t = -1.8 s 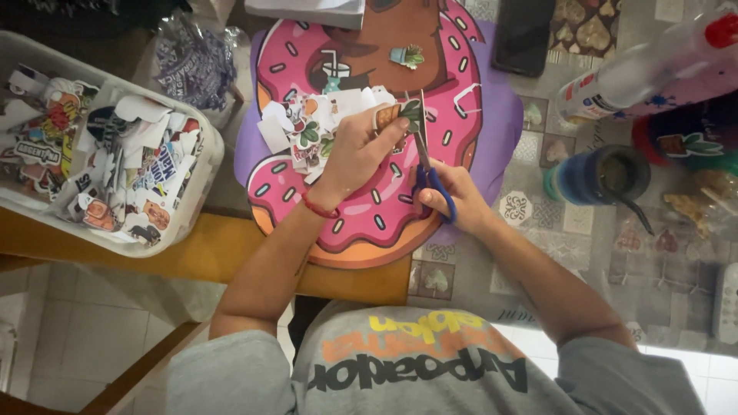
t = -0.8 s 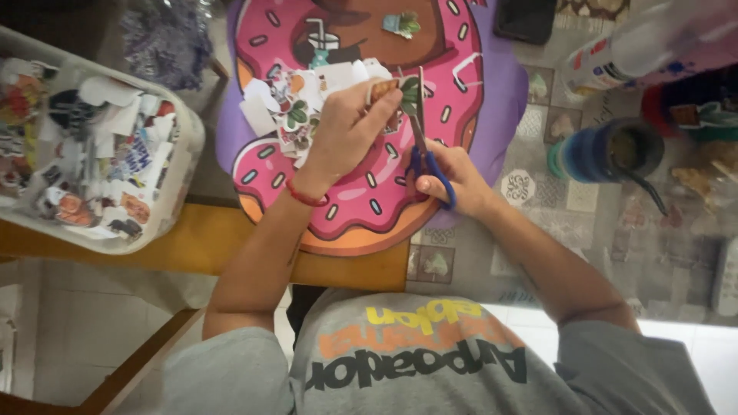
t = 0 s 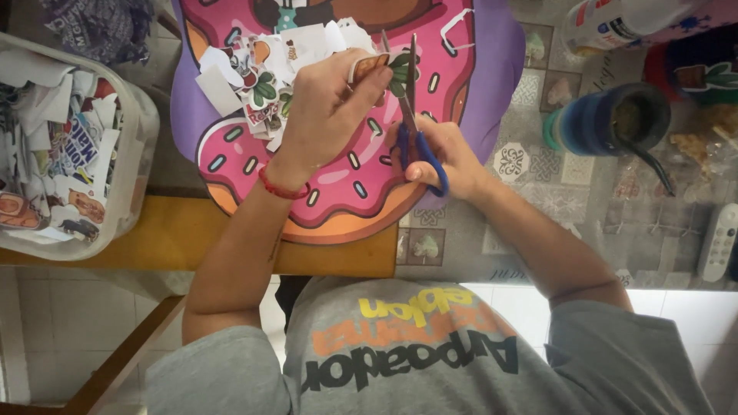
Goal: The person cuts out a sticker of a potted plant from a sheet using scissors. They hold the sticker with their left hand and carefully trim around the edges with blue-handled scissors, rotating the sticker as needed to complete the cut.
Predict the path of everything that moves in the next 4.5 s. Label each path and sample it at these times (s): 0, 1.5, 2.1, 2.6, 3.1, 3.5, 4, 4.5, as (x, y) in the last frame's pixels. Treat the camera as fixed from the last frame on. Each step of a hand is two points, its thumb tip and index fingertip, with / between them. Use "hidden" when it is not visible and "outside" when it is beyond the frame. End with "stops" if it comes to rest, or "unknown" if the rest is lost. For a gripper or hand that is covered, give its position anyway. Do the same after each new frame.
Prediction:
potted plant sticker: (385, 70) (382, 70) (382, 64) (388, 71) (402, 86) (399, 106) (414, 107) (410, 104)
left hand: (385, 70)/(374, 95) (385, 69)/(367, 96) (385, 68)/(354, 100) (387, 75)/(382, 90) (406, 106)/(389, 119) (396, 82)/(395, 93) (404, 90)/(398, 104) (401, 86)/(396, 103)
right hand: (408, 170)/(393, 148) (405, 179)/(400, 160) (401, 179)/(404, 157) (403, 178)/(400, 155) (412, 177)/(406, 151) (418, 176)/(397, 151) stops

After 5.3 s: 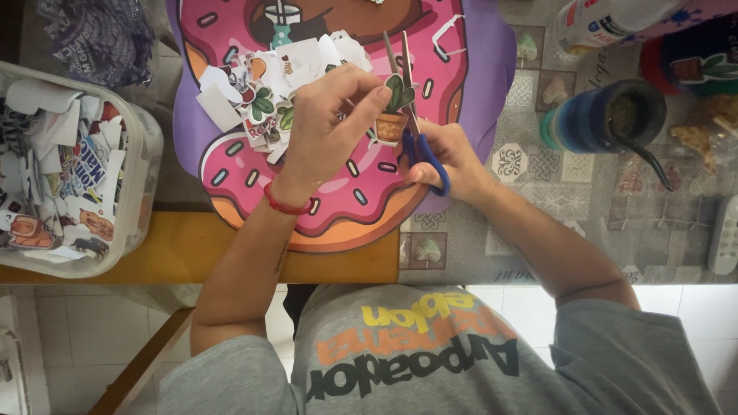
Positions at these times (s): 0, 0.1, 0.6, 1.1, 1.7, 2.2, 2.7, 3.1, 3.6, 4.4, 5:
potted plant sticker: (393, 110) (393, 109) (384, 107) (386, 110) (391, 110) (397, 109) (387, 109) (382, 109) (392, 116) (409, 98) (364, 66)
blue-handled scissors: (415, 129) (415, 129) (413, 129) (412, 129) (413, 131) (414, 129) (412, 129) (404, 134) (440, 99) (457, 89) (411, 127)
left hand: (385, 90)/(383, 105) (385, 89)/(383, 105) (379, 84)/(382, 96) (384, 87)/(385, 98) (391, 89)/(388, 103) (391, 91)/(389, 105) (384, 86)/(381, 100) (382, 86)/(380, 101) (395, 103)/(397, 108) (413, 116)/(407, 125) (379, 81)/(378, 109)
right hand: (409, 174)/(400, 156) (409, 175)/(402, 159) (409, 175)/(407, 162) (404, 178)/(400, 159) (406, 178)/(396, 154) (407, 175)/(385, 135) (407, 175)/(403, 158) (401, 174)/(403, 163) (408, 138)/(408, 131) (426, 115)/(429, 113) (393, 161)/(391, 140)

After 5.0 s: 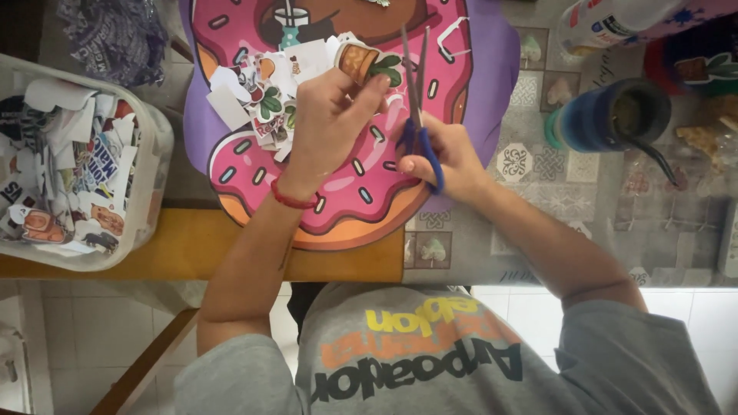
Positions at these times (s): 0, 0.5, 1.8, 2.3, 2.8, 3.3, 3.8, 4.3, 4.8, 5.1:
potted plant sticker: (370, 66) (376, 69) (380, 92) (382, 92) (382, 92) (375, 84) (372, 73) (375, 73) (380, 78) (380, 65)
left hand: (385, 79)/(384, 108) (391, 83)/(388, 110) (404, 94)/(400, 115) (401, 91)/(390, 118) (402, 92)/(386, 120) (392, 88)/(374, 117) (388, 87)/(386, 107) (390, 89)/(381, 111) (394, 92)/(389, 112) (390, 88)/(391, 96)
right hand: (399, 159)/(397, 139) (397, 171)/(393, 148) (404, 171)/(394, 141) (403, 170)/(393, 139) (405, 169)/(402, 148) (405, 170)/(401, 152) stops

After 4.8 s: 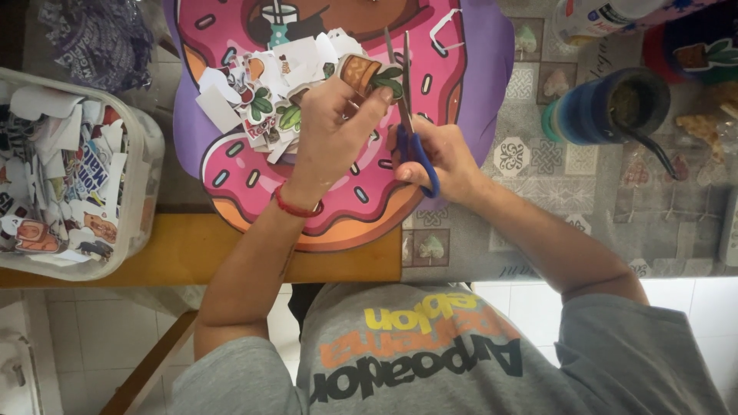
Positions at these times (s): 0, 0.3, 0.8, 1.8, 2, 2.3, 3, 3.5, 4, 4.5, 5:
potted plant sticker: (371, 76) (372, 63) (381, 64) (385, 66) (380, 64) (380, 67) (385, 64) (385, 65) (390, 67) (390, 70) (374, 50)
left hand: (387, 90)/(382, 111) (382, 86)/(384, 95) (380, 86)/(374, 104) (389, 87)/(357, 116) (385, 86)/(369, 110) (380, 87)/(366, 109) (380, 85)/(371, 104) (382, 85)/(371, 107) (388, 87)/(382, 108) (388, 88)/(376, 113) (372, 76)/(377, 85)

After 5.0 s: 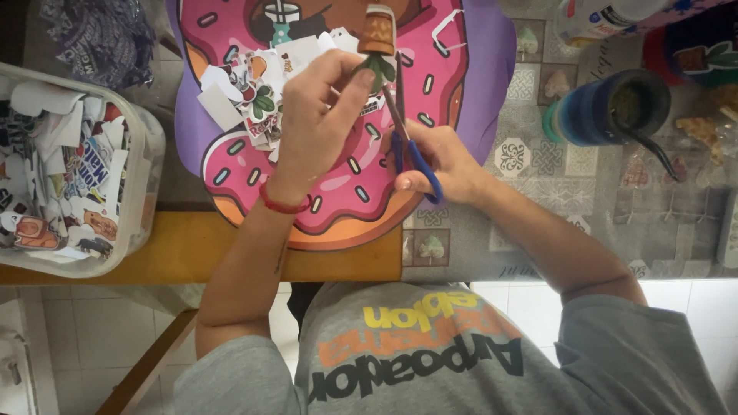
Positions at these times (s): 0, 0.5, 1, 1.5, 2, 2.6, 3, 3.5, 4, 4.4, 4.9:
potted plant sticker: (377, 48) (375, 50) (390, 66) (390, 66) (388, 65) (395, 67) (396, 67) (398, 67) (399, 67) (372, 46) (404, 82)
blue-handled scissors: (402, 134) (401, 133) (400, 136) (401, 136) (401, 135) (405, 133) (407, 132) (407, 131) (409, 130) (415, 117) (464, 121)
left hand: (374, 74)/(380, 84) (360, 75)/(352, 88) (374, 84)/(356, 97) (372, 84)/(355, 99) (372, 84)/(357, 99) (379, 87)/(369, 98) (383, 88)/(371, 102) (384, 88)/(374, 102) (386, 89)/(380, 101) (375, 78)/(381, 85) (409, 105)/(409, 109)
right hand: (399, 183)/(390, 158) (395, 181)/(391, 156) (391, 182)/(392, 156) (392, 181)/(391, 157) (393, 181)/(391, 160) (398, 177)/(392, 159) (400, 177)/(393, 159) (398, 177)/(394, 159) (398, 175)/(396, 157) (401, 172)/(392, 144) (424, 114)/(448, 95)

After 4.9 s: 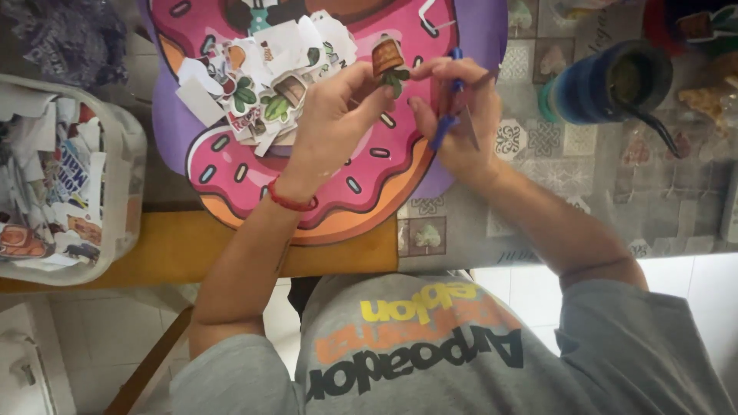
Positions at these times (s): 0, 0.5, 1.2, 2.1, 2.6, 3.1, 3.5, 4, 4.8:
potted plant sticker: (390, 65) (402, 84) (367, 44) (364, 49) (368, 54) (365, 54) (357, 45) (361, 51) (371, 56)
blue-handled scissors: (454, 104) (449, 97) (412, 99) (398, 116) stops
left hand: (396, 89)/(397, 93) (401, 102)/(404, 105) (366, 65)/(375, 85) (372, 68)/(367, 89) (378, 73)/(376, 82) (375, 71)/(372, 84) (366, 65)/(367, 76) (367, 72)/(361, 88) (378, 74)/(375, 90)
right hand: (413, 98)/(436, 76) (415, 90)/(437, 76) (387, 127)/(392, 108) (382, 161)/(381, 132) (384, 158)/(383, 133) (389, 159)/(388, 139) (389, 164)/(389, 144) (388, 165)/(389, 144) (393, 161)/(384, 140)

